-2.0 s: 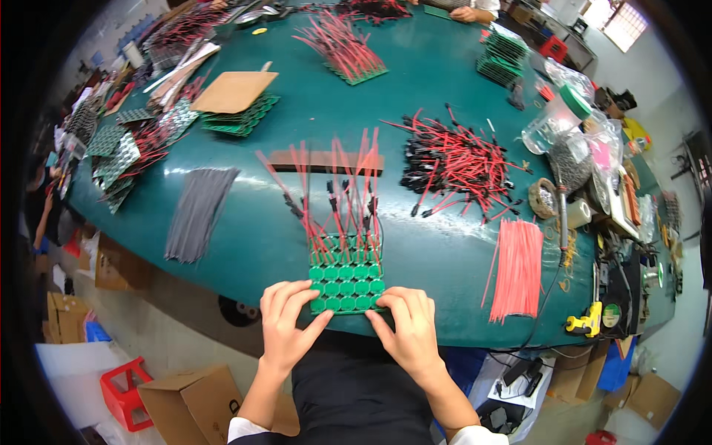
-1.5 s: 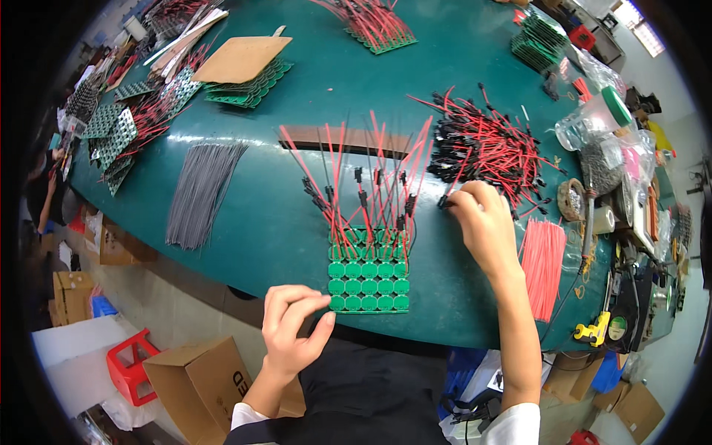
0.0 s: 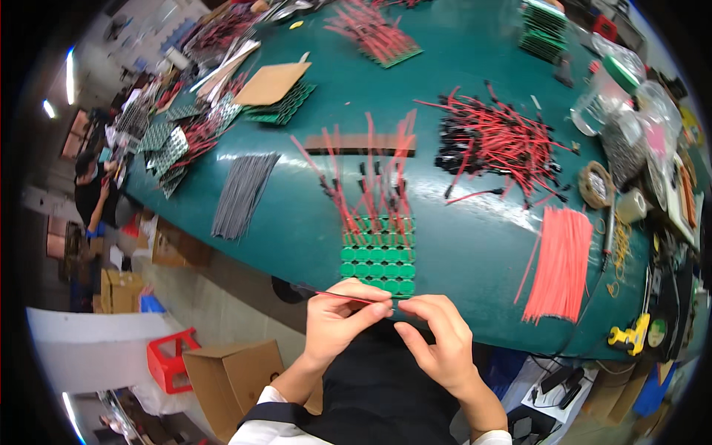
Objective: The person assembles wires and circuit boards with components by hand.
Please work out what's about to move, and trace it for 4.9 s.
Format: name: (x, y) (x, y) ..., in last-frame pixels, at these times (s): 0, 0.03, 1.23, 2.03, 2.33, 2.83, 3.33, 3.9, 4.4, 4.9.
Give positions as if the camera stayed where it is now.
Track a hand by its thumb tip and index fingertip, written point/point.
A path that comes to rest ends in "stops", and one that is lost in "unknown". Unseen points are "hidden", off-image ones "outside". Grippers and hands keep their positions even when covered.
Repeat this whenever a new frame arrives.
red-black wire with connector: (350, 297) (348, 298) (375, 264) hidden hidden hidden hidden hidden hidden hidden
red-black wire with connector: hidden hidden (485, 243) (453, 268) (363, 273) (338, 256) (349, 264) stops
red-black wire with connector: hidden hidden hidden hidden hidden hidden (460, 208) (498, 257) (506, 256) (513, 246)
left hand: (378, 308)/(380, 294) (380, 310)/(382, 296) (387, 264)/(385, 256) (391, 265)/(384, 255) (376, 274)/(385, 266) (368, 259)/(363, 253) (373, 265)/(368, 258) stops
right hand: (402, 326)/(410, 306) (395, 323)/(401, 306) (485, 241)/(482, 240) (472, 273)/(484, 265) (398, 296)/(404, 283) (430, 218)/(442, 216) (459, 226)/(472, 227) (485, 259)/(494, 255) (487, 259)/(487, 262) (492, 268)/(490, 253)

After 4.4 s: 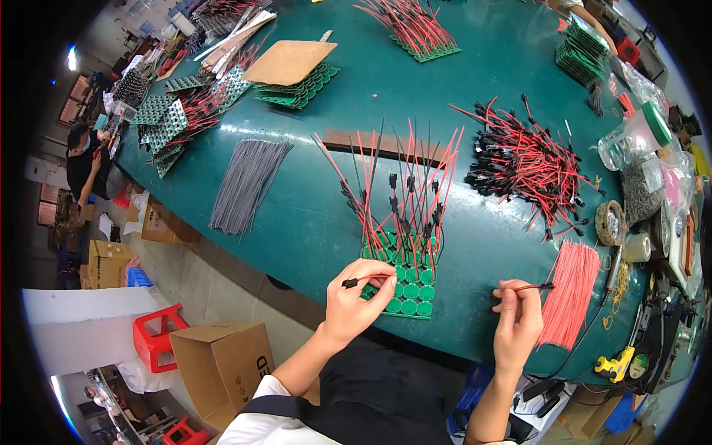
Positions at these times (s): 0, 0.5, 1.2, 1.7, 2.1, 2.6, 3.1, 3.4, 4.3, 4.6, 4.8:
red-black wire with connector: (367, 278) (372, 280) (373, 283) (371, 285) (384, 279) hidden hidden hidden hidden hidden hidden
red-black wire with connector: (527, 287) (537, 281) (523, 288) (517, 286) (500, 288) (371, 309) (354, 270) (355, 271) (372, 266) hidden hidden
red-black wire with connector: hidden hidden hidden hidden hidden hidden hidden hidden hidden (509, 205) (489, 262)
left hand: (391, 278)/(391, 269) (395, 277)/(393, 269) (394, 278)/(392, 275) (393, 278)/(390, 274) (399, 277)/(396, 272) (402, 324)/(401, 307) (377, 276)/(375, 268) (376, 276)/(375, 267) (381, 273)/(374, 270) (388, 267)/(376, 260) (389, 281)/(383, 279)
right hand: (509, 288)/(507, 289) (514, 299)/(514, 283) (502, 313)/(501, 308) (498, 312)/(497, 305) (489, 316)/(489, 308) (406, 322)/(408, 319) (495, 206)/(515, 217) (489, 192)/(515, 204) (496, 221)/(511, 234) (504, 210)/(515, 219) (478, 291)/(489, 303)

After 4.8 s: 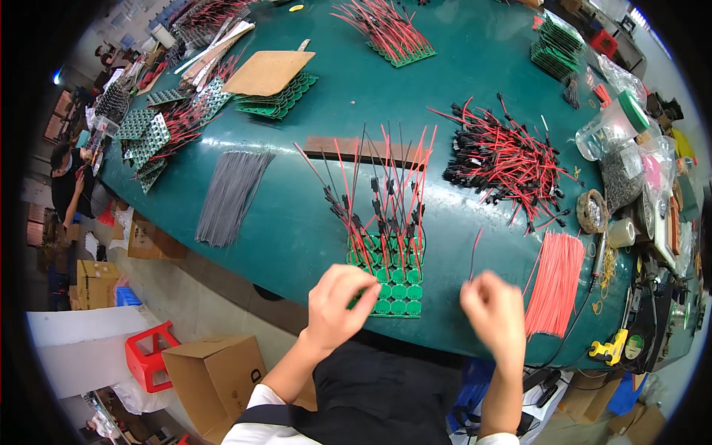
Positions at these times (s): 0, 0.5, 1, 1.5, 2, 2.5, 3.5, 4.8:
red-black wire with connector: (473, 258) (355, 300) (319, 275) (320, 277) (323, 279) (345, 256) hidden hidden
small bunch of black wires: hidden hidden hidden hidden hidden hidden (233, 206) (287, 262)
small bunch of red wires: hidden hidden hidden hidden hidden hidden (551, 319) (528, 314)
left hand: (375, 284)/(369, 282) (371, 297)/(370, 289) (347, 279)/(342, 269) (347, 280)/(344, 270) (348, 278)/(345, 269) (357, 274)/(349, 259) (237, 203)/(234, 204) (318, 257)/(315, 245)
right hand: (464, 287)/(476, 298) (407, 349)/(415, 344) (419, 304)/(422, 308) (423, 302)/(425, 307) (418, 305)/(423, 310) (429, 309)/(433, 313) (557, 304)/(560, 307) (491, 298)/(494, 293)

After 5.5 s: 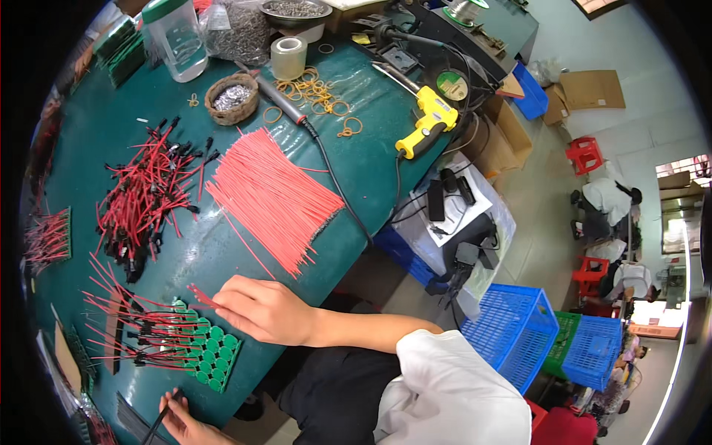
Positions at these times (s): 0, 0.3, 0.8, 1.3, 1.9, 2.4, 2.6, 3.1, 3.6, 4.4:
small bunch of black wires: (159, 421) (176, 413) (190, 399) (201, 405) (186, 363) (207, 395) (224, 373) (255, 336) (249, 330) (196, 408)
small bunch of red wires: (204, 297) (265, 288) (210, 333) (210, 341) (208, 321) (239, 271) (257, 257) (239, 262) (241, 257) (204, 312)
left hand: (167, 401)/(162, 393) (184, 397)/(177, 393) (201, 380)/(193, 379) (204, 379)/(192, 377) (209, 375)/(191, 371) (212, 391)/(201, 386) (225, 386)/(215, 381) (236, 373)/(227, 366) (251, 379)/(248, 366) (210, 405)/(211, 402)
right hand: (227, 313)/(224, 301) (241, 304)/(235, 301) (208, 359)/(198, 355) (206, 362)/(194, 359) (215, 354)/(207, 348) (241, 311)/(240, 307) (256, 293)/(256, 291) (251, 308)/(246, 302) (241, 309)/(226, 301) (210, 354)/(204, 345)

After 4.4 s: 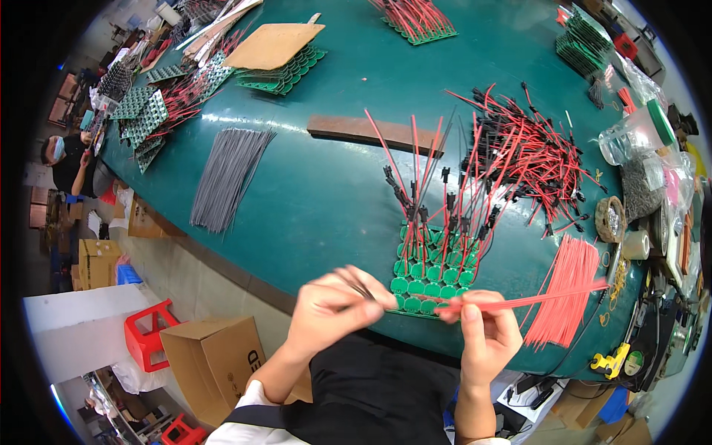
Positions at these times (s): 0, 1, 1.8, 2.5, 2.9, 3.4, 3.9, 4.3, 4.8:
small bunch of black wires: (358, 286) (342, 265) (362, 284) (409, 242) (381, 268) (373, 268) (326, 254) (346, 305) (344, 273)
small bunch of red wires: (523, 301) (484, 280) (483, 294) (502, 288) (499, 293) (507, 301) (397, 247) (401, 266) (496, 276)
left hand: (380, 308)/(384, 309) (365, 272)/(367, 259) (401, 283)/(401, 270) (407, 283)/(407, 267) (414, 284)/(408, 267) (406, 283)/(400, 274) (364, 271)/(366, 263) (389, 298)/(394, 289) (364, 281)/(369, 269)
right hand: (465, 306)/(467, 295) (428, 284)/(431, 274) (433, 284)/(439, 276) (447, 284)/(459, 276) (445, 283)/(456, 279) (443, 292)/(453, 276) (408, 289)/(413, 276) (412, 295)/(416, 282) (436, 286)/(441, 280)

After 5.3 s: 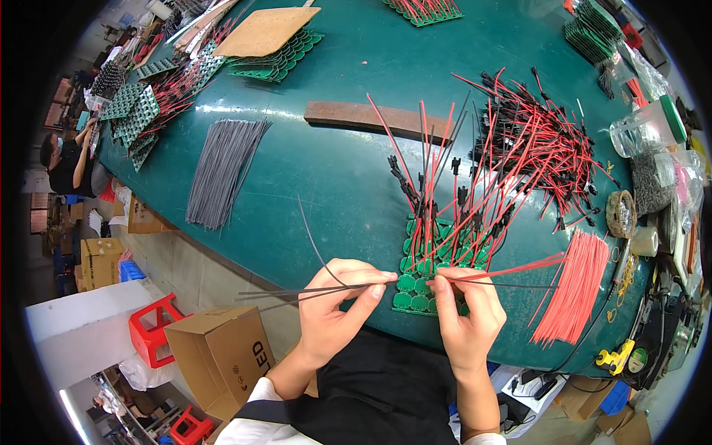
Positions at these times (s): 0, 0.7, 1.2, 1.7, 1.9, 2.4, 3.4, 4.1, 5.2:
small bunch of black wires: (323, 290) (330, 288) (343, 284) (374, 288) (384, 288) (415, 239) (394, 253) (378, 268) (426, 254)
small bunch of red wires: (503, 273) (502, 267) (459, 227) (528, 286) (528, 283) (516, 285) (438, 233) (550, 293) (543, 285)
left hand: (377, 288)/(384, 275) (386, 288)/(393, 276) (396, 290)/(401, 278) (421, 283)/(423, 272) (424, 282)/(428, 270) (426, 279)/(434, 251) (420, 280)/(422, 256) (421, 275)/(418, 264) (426, 278)/(430, 246)
right hand: (438, 281)/(443, 276) (440, 277)/(444, 272) (432, 280)/(440, 266) (477, 287)/(481, 285) (474, 282)/(479, 280) (468, 278)/(476, 275) (452, 282)/(460, 270) (493, 299)/(501, 295) (484, 288)/(491, 284)

